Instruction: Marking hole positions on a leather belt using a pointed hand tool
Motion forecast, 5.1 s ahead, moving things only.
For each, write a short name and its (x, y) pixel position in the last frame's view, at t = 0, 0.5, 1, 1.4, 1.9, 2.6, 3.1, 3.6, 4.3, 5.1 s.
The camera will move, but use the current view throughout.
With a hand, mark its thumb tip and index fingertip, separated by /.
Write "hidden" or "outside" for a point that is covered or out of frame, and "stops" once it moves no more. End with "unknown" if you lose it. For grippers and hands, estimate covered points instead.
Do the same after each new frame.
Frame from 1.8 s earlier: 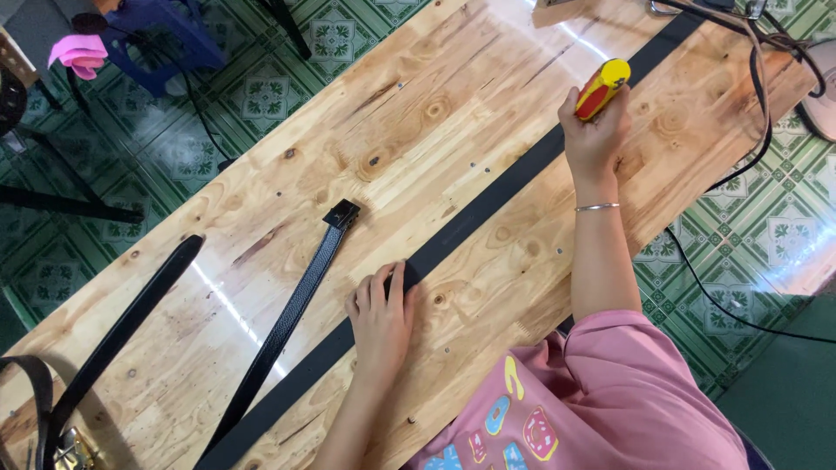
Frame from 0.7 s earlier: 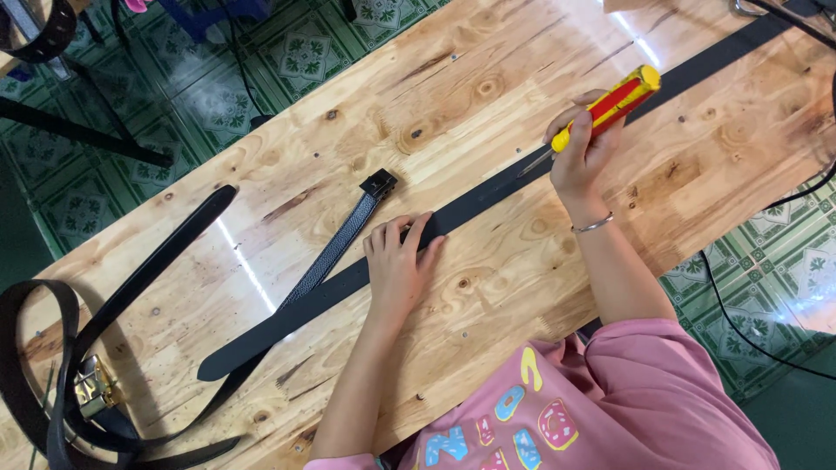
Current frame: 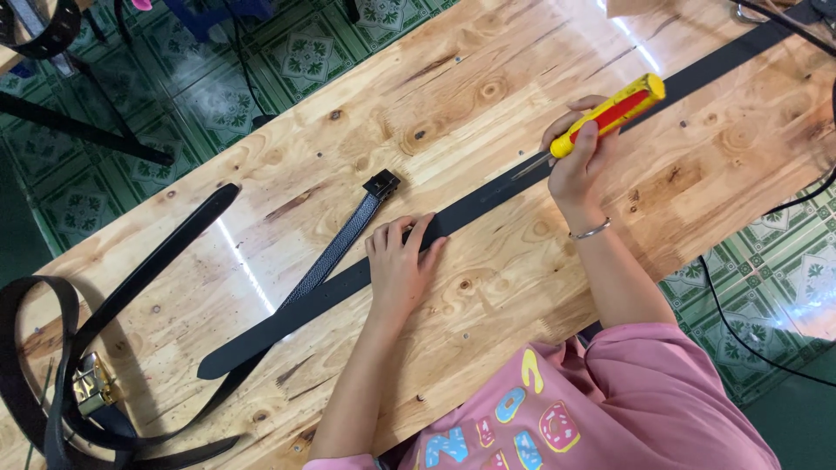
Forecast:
yellow and red screwdriver: (596, 123) (572, 128) (539, 131) (592, 107) (559, 121) (527, 138) (546, 127) (545, 129) (548, 126) (562, 119)
left hand: (444, 240)/(430, 216) (444, 240)/(431, 218) (444, 240)/(431, 217) (444, 240)/(431, 218) (443, 240)/(430, 217) (444, 242)/(430, 218) (442, 240)/(429, 218) (440, 238)/(397, 200) (434, 237)/(419, 210) (428, 237)/(414, 231)
right hand: (592, 121)/(577, 106) (571, 125)/(554, 111) (506, 142)/(520, 132) (556, 108)/(581, 95) (522, 121)/(537, 112) (498, 138)/(516, 129) (515, 129)/(533, 117) (512, 131)/(530, 119) (518, 129)/(535, 114) (530, 121)/(541, 111)

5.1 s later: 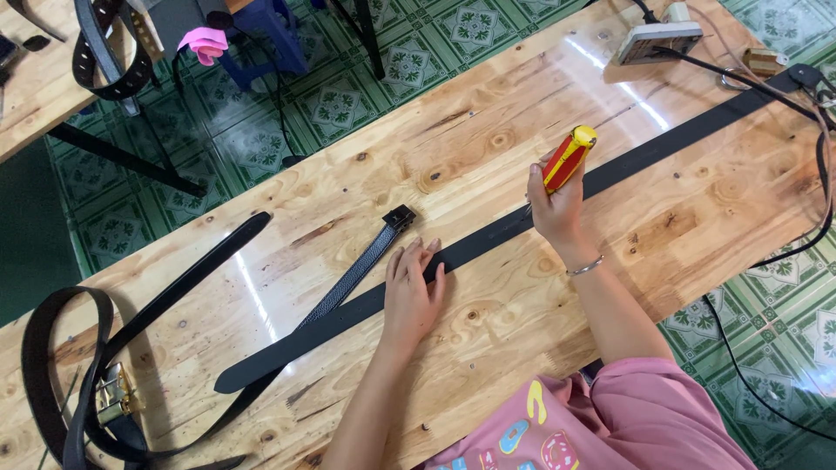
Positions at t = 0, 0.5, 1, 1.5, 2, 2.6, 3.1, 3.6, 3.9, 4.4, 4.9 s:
yellow and red screwdriver: (563, 164) (565, 164) (567, 164) (578, 159) (588, 150) stops
left hand: (442, 265)/(429, 259) (441, 264)/(431, 262) (440, 266)/(432, 261) (441, 265)/(433, 264) (439, 265)/(431, 260) (441, 269)/(431, 239) (441, 269)/(427, 235) (428, 268)/(428, 267) stops
right hand: (535, 166)/(545, 158) (536, 165)/(548, 155) (538, 162)/(547, 155) (548, 159)/(560, 147) (572, 143)/(581, 134) stops

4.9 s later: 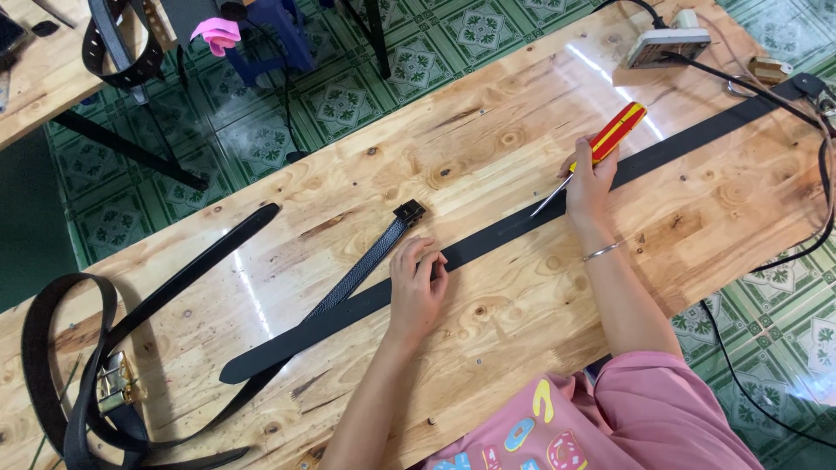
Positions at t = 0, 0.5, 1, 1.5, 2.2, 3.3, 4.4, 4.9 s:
yellow and red screwdriver: (597, 149) (599, 149) (598, 148) (598, 148) (598, 149) (597, 153) (573, 186) (579, 207)
right hand: (581, 139)/(589, 137) (582, 139)/(591, 138) (581, 140)/(589, 138) (582, 140)/(590, 137) (581, 140)/(588, 138) (587, 142)/(587, 144) (538, 186)/(544, 186) (538, 202)/(544, 212)

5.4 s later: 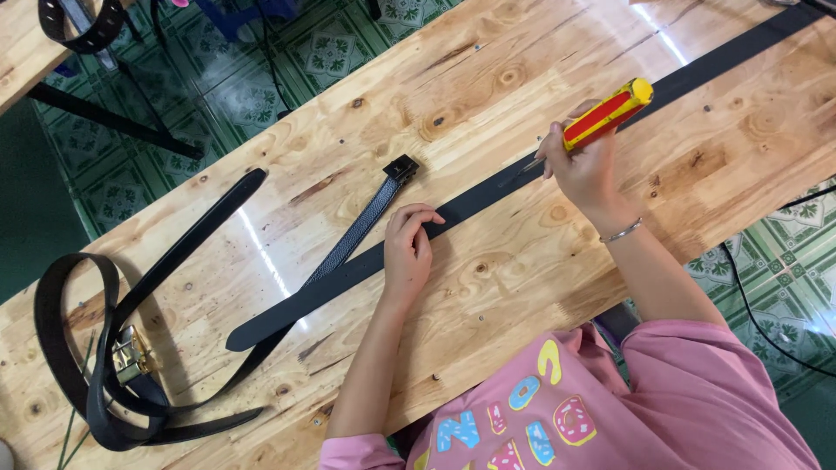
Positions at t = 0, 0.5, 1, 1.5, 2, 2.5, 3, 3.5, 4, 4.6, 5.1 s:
yellow and red screwdriver: (594, 123) (564, 142) (580, 115) (565, 127) (596, 105) (595, 111) (546, 124) (481, 151) (489, 138) (572, 110) (491, 173)
left hand: (418, 224)/(440, 224) (417, 223)/(439, 224) (417, 224)/(439, 224) (416, 223)/(439, 223) (415, 226)/(438, 226) (416, 226)/(438, 225) (418, 226)/(439, 225) (420, 228)/(439, 227) (417, 231)/(438, 226) (414, 231)/(433, 223) (251, 263)/(250, 258)
right hand: (554, 122)/(558, 124) (533, 140)/(542, 138) (539, 120)/(551, 116) (526, 127)/(537, 125) (563, 112)/(571, 103) (559, 112)/(568, 106) (513, 133)/(524, 128) (468, 166)/(482, 140) (468, 156)/(483, 141) (539, 116)/(550, 109) (448, 189)/(459, 173)

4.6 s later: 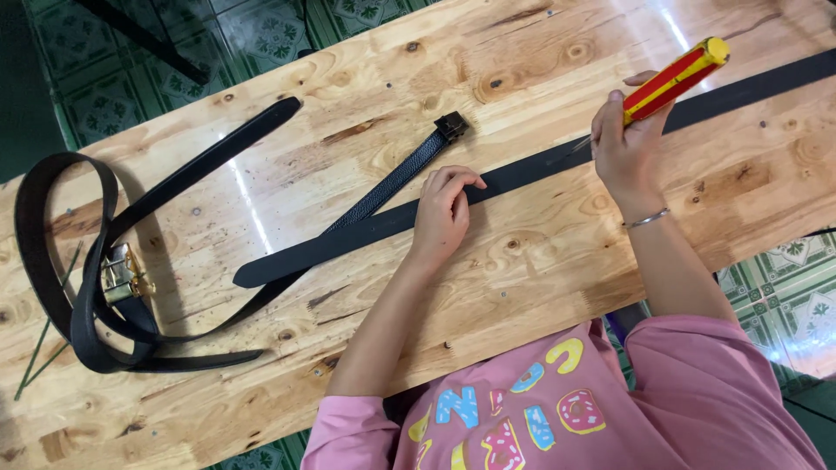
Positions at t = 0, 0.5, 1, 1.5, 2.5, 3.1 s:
yellow and red screwdriver: (656, 93) (562, 142) (426, 204) (418, 207) (416, 184) (460, 160)
left hand: (458, 192)/(481, 187) (285, 193)/(288, 187) (249, 213)/(231, 204) (248, 211)/(228, 203) (257, 210)/(231, 203) (255, 209)/(236, 198)
right hand: (617, 94)/(632, 88) (510, 152)/(526, 137) (388, 218)/(395, 203) (382, 223)/(388, 208) (403, 166)/(416, 177) (467, 111)/(476, 126)

